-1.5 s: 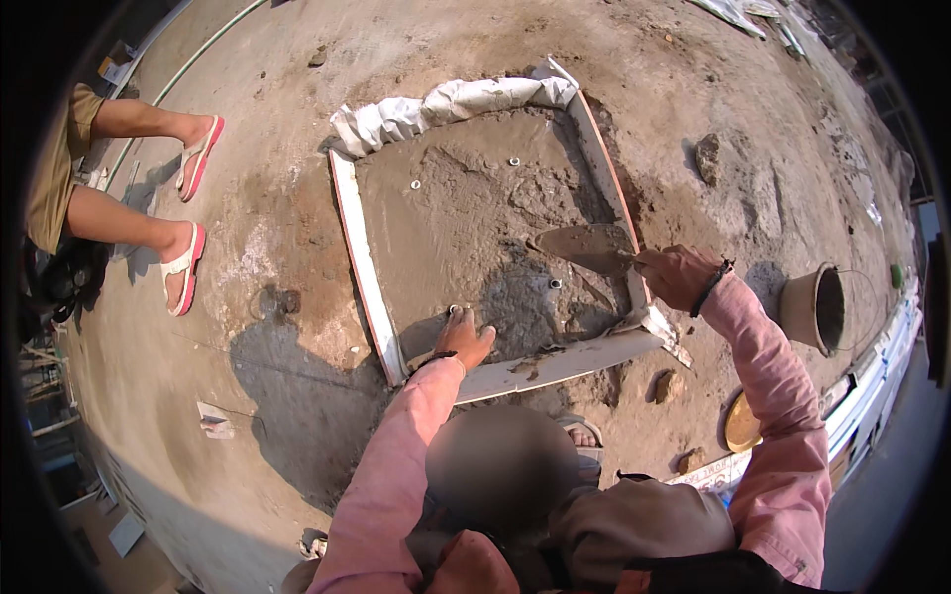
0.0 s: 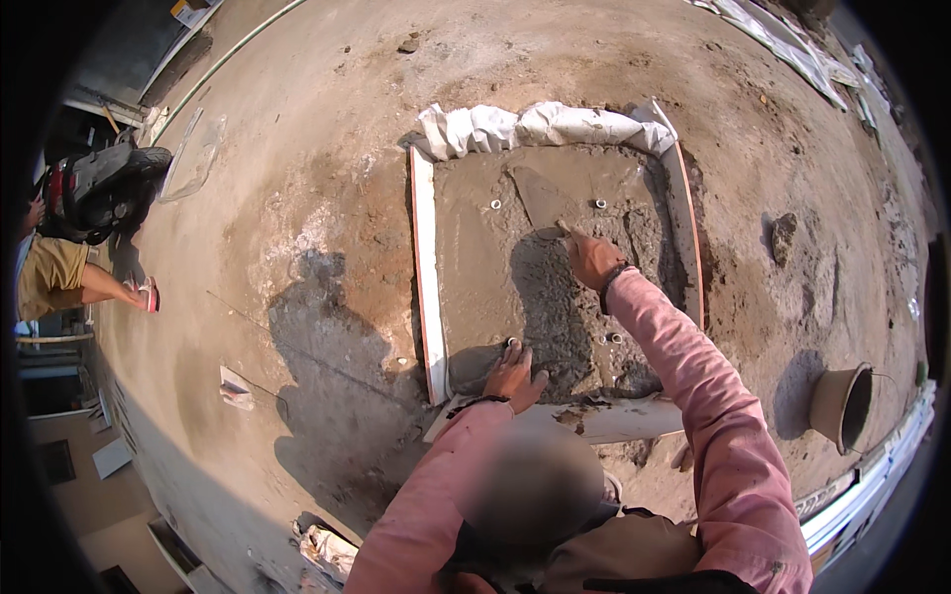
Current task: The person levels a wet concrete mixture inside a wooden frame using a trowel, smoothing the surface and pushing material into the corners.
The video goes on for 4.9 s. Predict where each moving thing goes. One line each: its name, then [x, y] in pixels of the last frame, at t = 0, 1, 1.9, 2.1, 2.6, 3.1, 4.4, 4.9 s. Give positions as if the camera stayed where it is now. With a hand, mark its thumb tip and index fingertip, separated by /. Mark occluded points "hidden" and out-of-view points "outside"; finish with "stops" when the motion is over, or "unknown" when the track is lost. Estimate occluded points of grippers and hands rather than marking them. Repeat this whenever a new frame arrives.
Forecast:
wooden-handled trowel: [547, 208] [496, 202] [488, 188] [455, 193] [472, 181] [504, 177] [527, 202] [564, 173]
right hand: [567, 239]/[569, 237] [546, 215]/[543, 211] [506, 191]/[498, 206] [472, 202]/[469, 215] [497, 187]/[503, 188] [522, 188]/[530, 195] [562, 225]/[562, 221] [594, 194]/[600, 195]

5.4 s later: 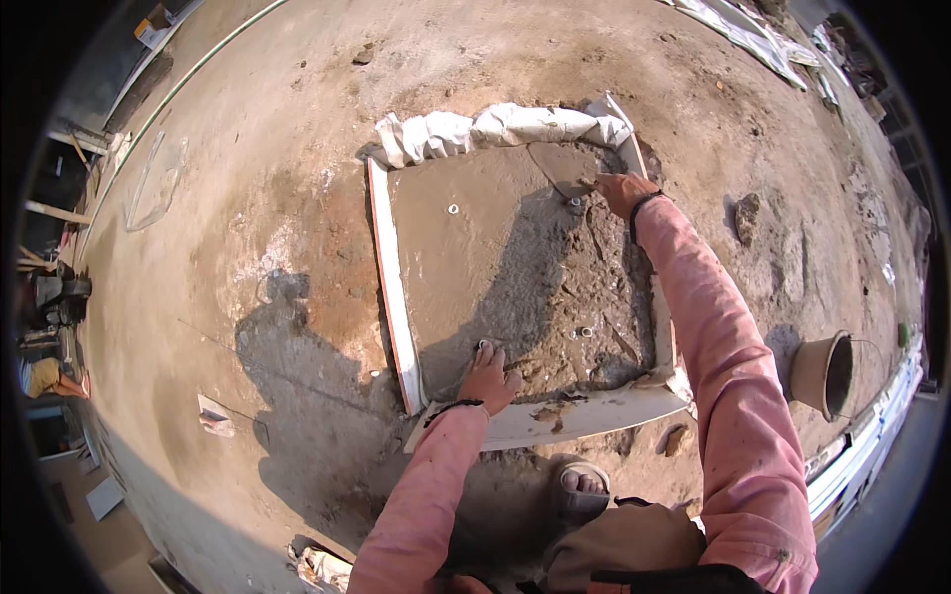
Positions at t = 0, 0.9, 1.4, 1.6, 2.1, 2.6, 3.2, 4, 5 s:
wooden-handled trowel: [568, 172] [541, 223] [568, 250] [579, 271] [600, 226] [595, 183] [607, 204] [607, 185] [612, 189]
left hand: [519, 374]/[498, 348] [516, 372]/[496, 344] [517, 372]/[497, 346] [515, 372]/[496, 345] [513, 373]/[492, 346] [513, 376]/[493, 348] [561, 249]/[553, 215] [551, 228]/[556, 200] [549, 230]/[555, 200]
right hand: [599, 186]/[600, 184] [560, 264]/[561, 250] [592, 300]/[585, 280] [616, 311]/[611, 291] [617, 264]/[619, 264] [615, 213]/[611, 210] [625, 236]/[624, 226] [633, 220]/[628, 220] [624, 229]/[623, 227]

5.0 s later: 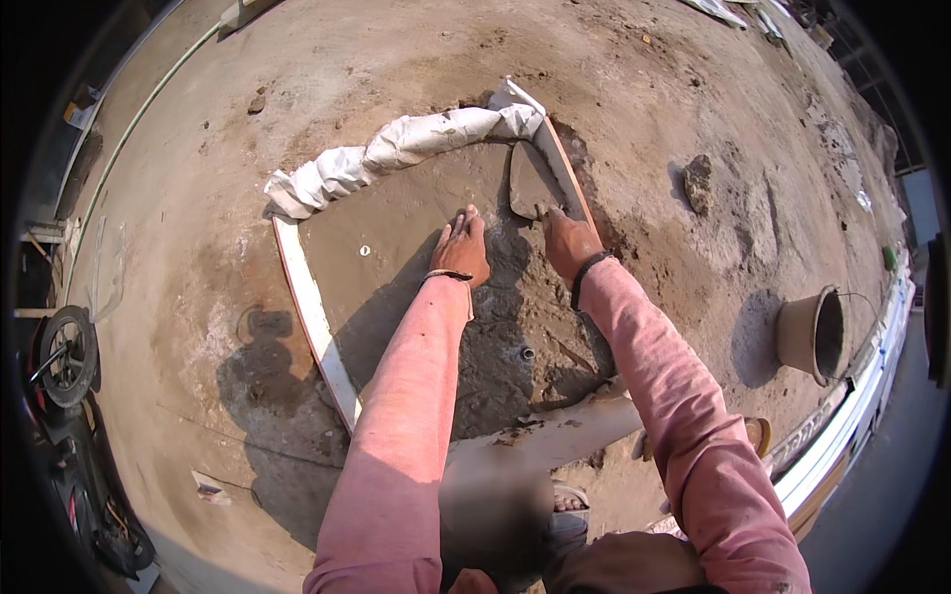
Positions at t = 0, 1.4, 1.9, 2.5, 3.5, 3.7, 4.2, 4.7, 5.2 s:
wooden-handled trowel: [532, 189] [509, 296] [545, 240] [454, 184] [543, 251] [546, 297] [498, 310] [493, 287] [441, 222]
left hand: [472, 249]/[473, 214] [466, 244]/[470, 210] [461, 249]/[469, 209] [480, 249]/[479, 225] [467, 244]/[473, 212] [467, 245]/[472, 217] [464, 240]/[470, 212] [450, 253]/[460, 220] [379, 545]/[387, 520]
right hand: [553, 231]/[553, 228] [561, 332]/[542, 310] [582, 285]/[574, 260] [499, 193]/[496, 185] [577, 306]/[575, 284] [580, 345]/[577, 321] [554, 352]/[540, 326] [543, 347]/[527, 308] [464, 264]/[465, 255]

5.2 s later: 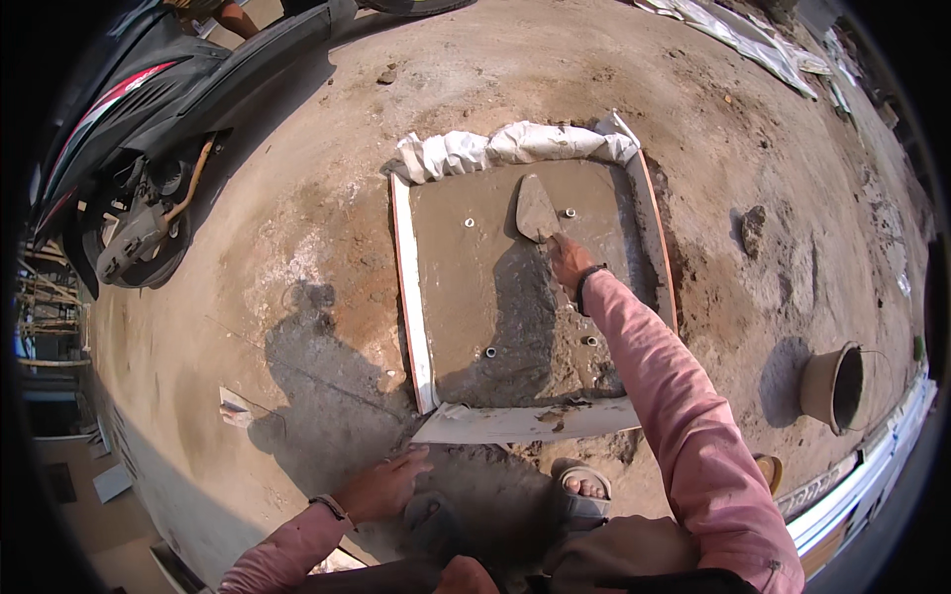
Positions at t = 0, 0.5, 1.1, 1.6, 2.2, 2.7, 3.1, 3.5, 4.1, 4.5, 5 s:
wooden-handled trowel: [538, 217] [545, 261] [595, 271] [508, 310] [533, 320] [538, 333] [543, 338] [553, 350] [511, 373] [525, 382] [616, 369]
left hand: [412, 484]/[427, 461] [395, 508]/[400, 484] [402, 515]/[407, 486] [402, 515]/[406, 487] [480, 383]/[489, 357] [479, 373]/[486, 345] [476, 375]/[482, 345] [467, 370]/[485, 353] [460, 356]/[476, 343] [437, 383]/[440, 374] [493, 418]/[491, 403]
right hand: [550, 256]/[551, 250] [570, 299]/[568, 284] [606, 317]/[610, 290] [557, 334]/[545, 320] [587, 329]/[583, 317] [591, 333]/[583, 324] [596, 335]/[588, 325] [605, 351]/[596, 342] [563, 377]/[558, 368] [565, 376]/[557, 370] [655, 358]/[647, 356]

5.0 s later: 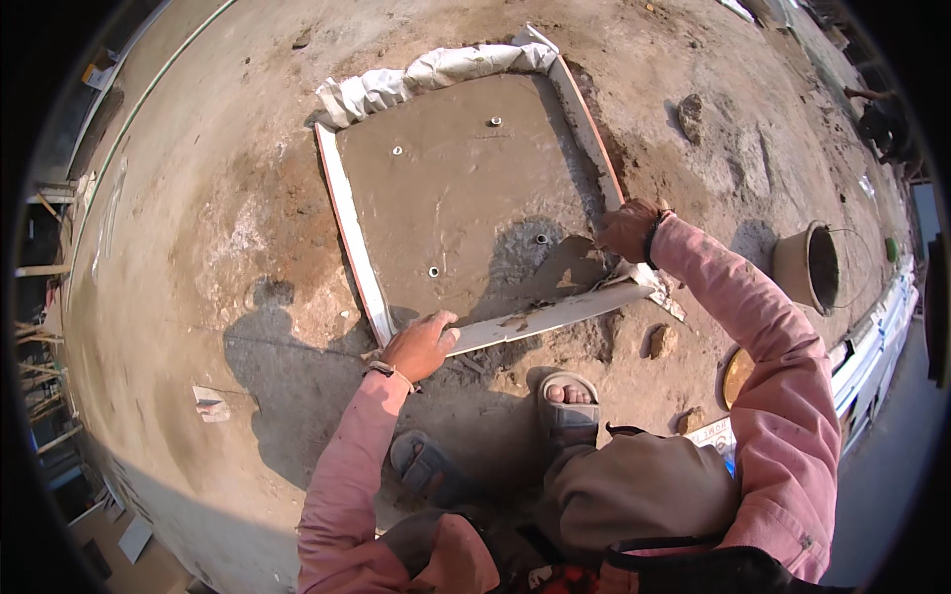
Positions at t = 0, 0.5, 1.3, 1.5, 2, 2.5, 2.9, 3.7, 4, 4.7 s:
wooden-handled trowel: [572, 263] [601, 252] [610, 179] [609, 162] [535, 187] [567, 235] [574, 228] [567, 185] [570, 212] [569, 223]
left hand: [453, 333]/[449, 320] [454, 332]/[450, 317] [457, 333]/[454, 316] [466, 323]/[460, 303] [483, 229]/[473, 213] [535, 201]/[513, 184] [554, 189]/[528, 167] [542, 154]/[516, 137] [545, 175]/[518, 156] [550, 185]/[530, 163]
right hand: [611, 245]/[602, 245] [642, 227]/[638, 224] [658, 191]/[654, 189] [643, 209]/[639, 212] [613, 295]/[600, 285] [651, 435]/[645, 430] [652, 444]/[649, 437] [646, 434]/[643, 428] stops

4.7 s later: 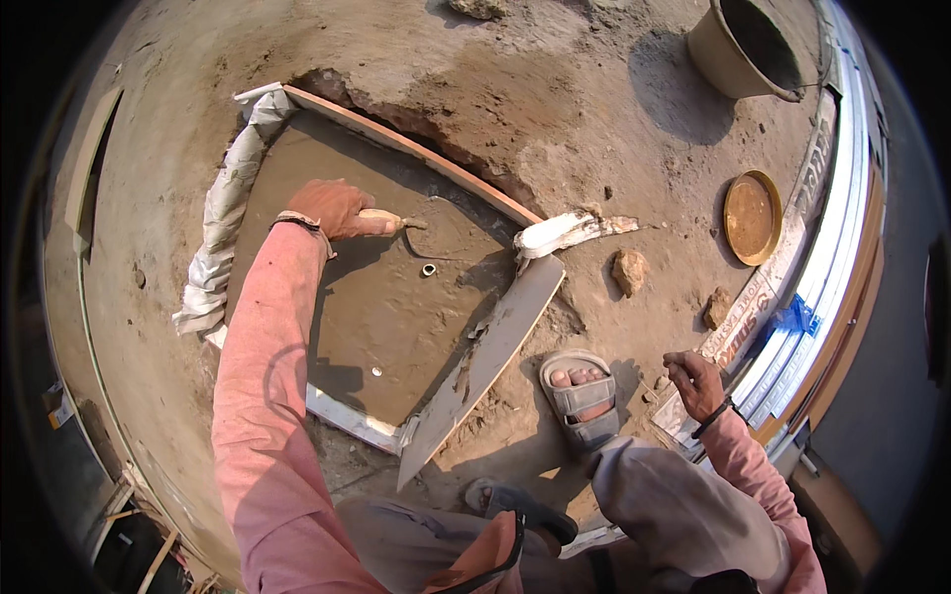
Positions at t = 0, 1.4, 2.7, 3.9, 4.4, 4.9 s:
wooden-handled trowel: [440, 233] [327, 193] [409, 250] [349, 288] [454, 129] [467, 267]
left hand: [386, 227]/[357, 215] [308, 235]/[314, 267] [372, 315]/[369, 329] [343, 371]/[352, 380] [472, 325]/[471, 295] [435, 303]/[434, 274]
right hand: [673, 368]/[670, 362] [661, 356]/[658, 349] [650, 355]/[646, 348] [627, 373]/[622, 364] [530, 251]/[536, 223] [528, 222]/[523, 210]

